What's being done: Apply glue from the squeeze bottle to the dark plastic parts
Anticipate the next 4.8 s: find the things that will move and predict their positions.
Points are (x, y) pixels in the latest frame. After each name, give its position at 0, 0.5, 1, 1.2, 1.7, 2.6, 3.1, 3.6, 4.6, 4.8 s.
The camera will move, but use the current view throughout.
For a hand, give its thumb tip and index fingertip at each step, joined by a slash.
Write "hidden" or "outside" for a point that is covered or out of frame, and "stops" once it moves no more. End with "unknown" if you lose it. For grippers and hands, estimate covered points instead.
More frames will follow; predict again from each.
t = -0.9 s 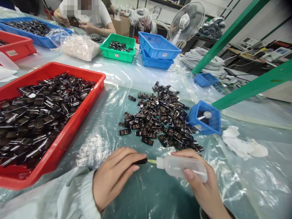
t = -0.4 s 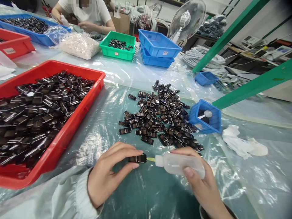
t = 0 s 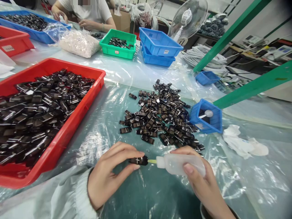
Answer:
translucent squeeze glue bottle: (181, 165) (181, 162) (176, 146) (165, 148) (165, 148) (165, 148) (165, 148) (165, 148) (183, 156) (184, 157)
small dark plastic part: (139, 161) (137, 158) (127, 141) (128, 143) (134, 151) (142, 165) (144, 174) hidden hidden hidden
left hand: (137, 163)/(145, 156) (135, 159)/(143, 152) (128, 145)/(130, 137) (130, 146)/(132, 139) (133, 155)/(137, 147) (133, 165)/(143, 160) (134, 174)/(144, 170) unknown
right hand: (182, 161)/(173, 156) (187, 159)/(173, 153) (169, 150)/(170, 140) (161, 153)/(172, 144) (147, 162)/(139, 163) (148, 168)/(152, 167) (147, 176)/(145, 165) (177, 160)/(185, 154) (180, 154)/(177, 146) (180, 155)/(176, 146)

